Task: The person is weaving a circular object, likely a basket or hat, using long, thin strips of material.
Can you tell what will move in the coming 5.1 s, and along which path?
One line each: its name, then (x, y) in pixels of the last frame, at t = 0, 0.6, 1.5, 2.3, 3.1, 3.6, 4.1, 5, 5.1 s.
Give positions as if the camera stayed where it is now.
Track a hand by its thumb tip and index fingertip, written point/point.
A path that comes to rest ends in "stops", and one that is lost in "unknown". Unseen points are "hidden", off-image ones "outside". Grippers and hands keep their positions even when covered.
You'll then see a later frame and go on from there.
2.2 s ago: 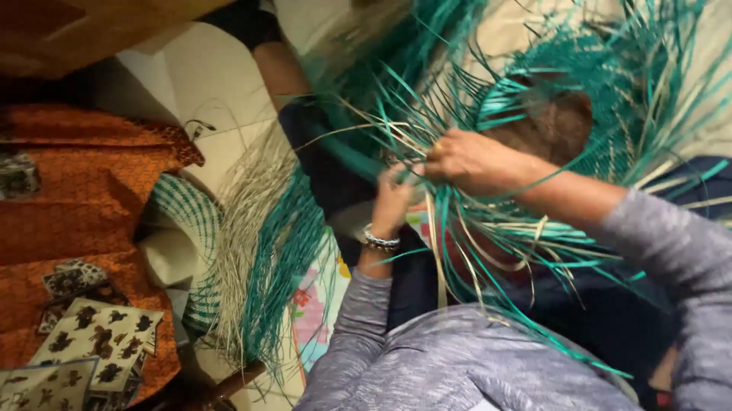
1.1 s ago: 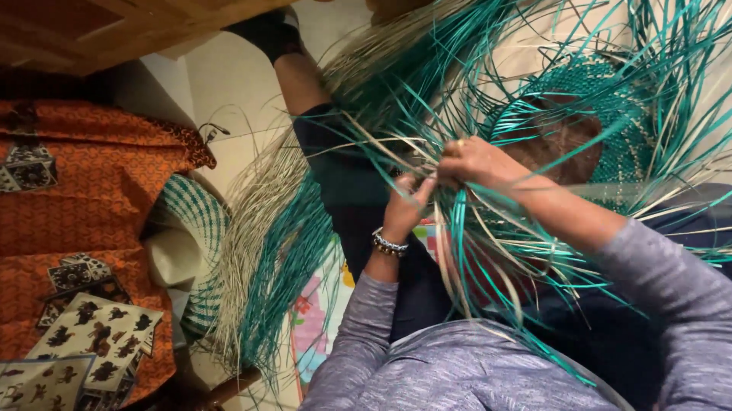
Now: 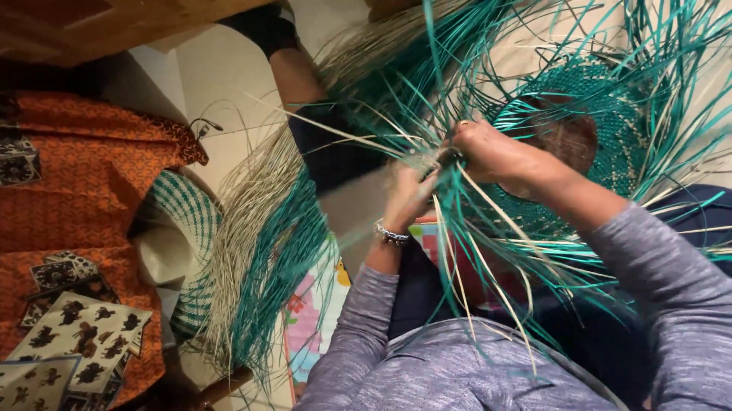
left hand: (438, 169)/(438, 184) (444, 171)/(446, 170) (438, 175)/(436, 172) (458, 159)/(452, 163) (462, 162)/(460, 160) (464, 159)/(454, 155) (454, 166)/(457, 159) (455, 162)/(458, 162) (461, 161)/(459, 156)
right hand: (456, 172)/(459, 163) (462, 178)/(453, 176) (445, 164)/(452, 163) (460, 178)/(457, 174) (455, 144)/(451, 146) (468, 167)/(456, 156) (470, 170)/(472, 171) (468, 161)/(456, 153) (464, 166)/(466, 160)

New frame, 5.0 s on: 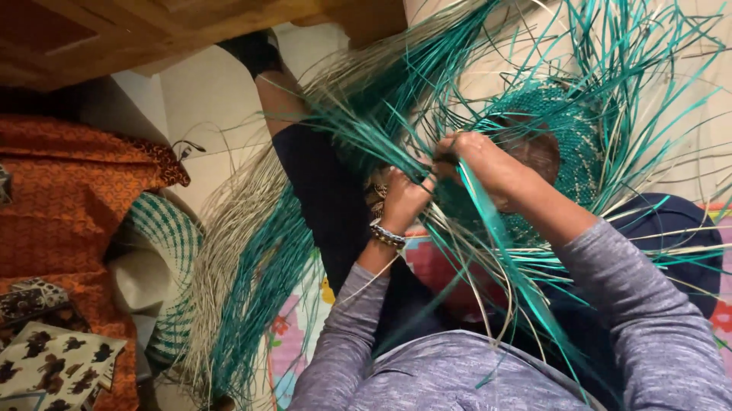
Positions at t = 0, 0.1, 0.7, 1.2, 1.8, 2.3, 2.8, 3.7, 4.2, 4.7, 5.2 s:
left hand: (433, 176)/(436, 176) (439, 175)/(436, 171) (443, 173)/(435, 175) (439, 170)/(434, 172) (446, 173)/(442, 166) (448, 167)/(440, 162) (445, 170)/(441, 162) (453, 174)/(451, 170) (450, 162)/(449, 158) (450, 164)/(452, 156) (452, 157)/(447, 156)
right hand: (445, 174)/(433, 167) (441, 179)/(443, 173) (440, 158)/(430, 144) (442, 163)/(457, 160) (455, 179)/(452, 165) (458, 180)/(462, 173) (450, 167)/(452, 157) (447, 143)/(444, 140) (473, 195)/(470, 174) (451, 149)/(444, 140) (481, 119)/(480, 124)

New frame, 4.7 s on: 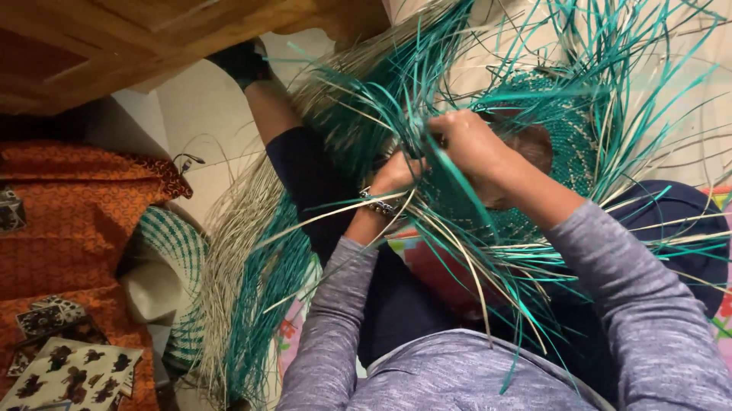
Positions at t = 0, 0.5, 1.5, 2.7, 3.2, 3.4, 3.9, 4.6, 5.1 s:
right hand: (434, 150)/(427, 141) (457, 119)/(457, 124) (450, 199)/(460, 183) (452, 165)/(455, 158) (449, 162)/(450, 160) (449, 160)/(450, 159) (439, 153)/(448, 155) (442, 131)/(437, 131) (435, 133)/(435, 131)

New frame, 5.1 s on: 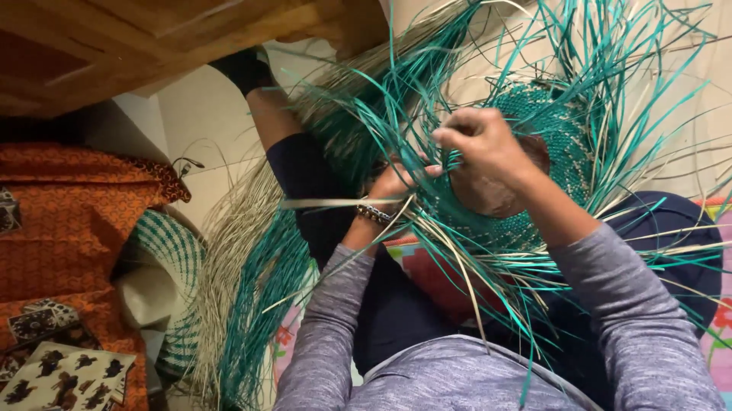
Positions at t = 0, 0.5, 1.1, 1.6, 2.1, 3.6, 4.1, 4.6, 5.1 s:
left hand: (441, 177)/(437, 170) (441, 163)/(433, 170) (449, 174)/(439, 161) (446, 170)/(445, 164) (443, 168)/(444, 161) (408, 135)/(412, 129) (434, 188)/(421, 170) (426, 188)/(424, 186) (431, 193)/(428, 182)
right hand: (440, 140)/(441, 138) (513, 252)/(506, 246) (460, 173)/(471, 174) (440, 133)/(442, 137) (438, 115)/(458, 121) (448, 338)/(423, 328) (442, 349)/(430, 331) (472, 207)/(470, 209) (480, 193)/(478, 187)

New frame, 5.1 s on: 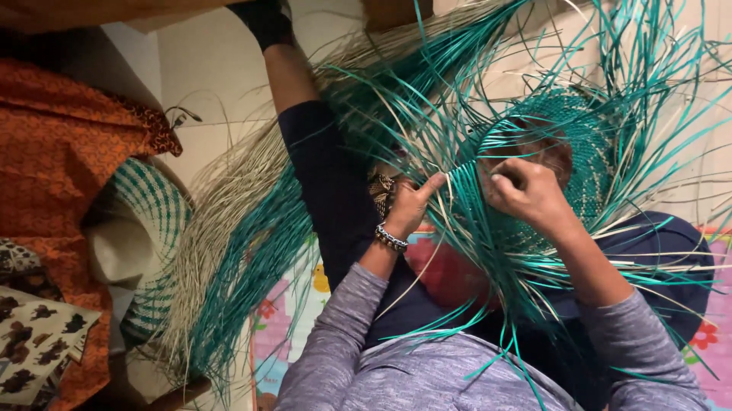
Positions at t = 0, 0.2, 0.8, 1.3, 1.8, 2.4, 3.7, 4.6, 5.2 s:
partly woven teal and cream straw hat with loose strands: (520, 169) (523, 168) (539, 155) (528, 166) (521, 163) (530, 160) (516, 158) (520, 154) (531, 146)
left hand: (447, 176)/(444, 165) (449, 176)/(445, 161) (427, 179)/(421, 192) (438, 172)/(425, 187) (440, 170)/(433, 179) (437, 165)/(434, 170) (435, 171)/(444, 170) (450, 166)/(445, 162) (449, 170)/(451, 161)
right hand: (496, 183)/(494, 177) (465, 190)/(458, 178) (412, 228)/(416, 224) (474, 147)/(484, 142) (479, 108)/(479, 79) (501, 210)/(508, 144) (433, 164)/(446, 158) (456, 164)/(449, 159) (468, 157)/(454, 148)

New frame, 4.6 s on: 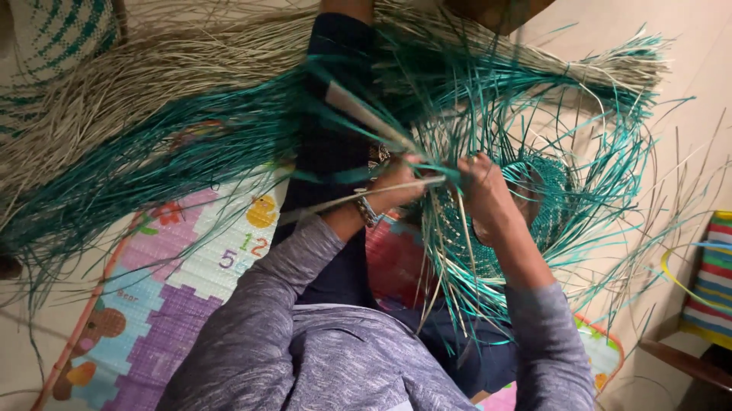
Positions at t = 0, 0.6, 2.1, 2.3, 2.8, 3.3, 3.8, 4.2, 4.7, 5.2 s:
left hand: (435, 182)/(431, 175) (423, 182)/(426, 175) (441, 181)/(446, 169) (451, 172)/(445, 166) (445, 183)/(441, 183) (457, 175)/(442, 176) (444, 175)/(433, 173) (435, 185)/(423, 181) (449, 173)/(428, 177) (445, 178)/(428, 181)
right hand: (450, 184)/(450, 178) (458, 184)/(456, 171) (453, 170)/(464, 170) (452, 183)/(469, 181) (451, 175)/(456, 170) (460, 154)/(467, 151) (454, 193)/(466, 196) (454, 166)/(464, 165) (455, 175)/(459, 172) (459, 171)/(465, 166)

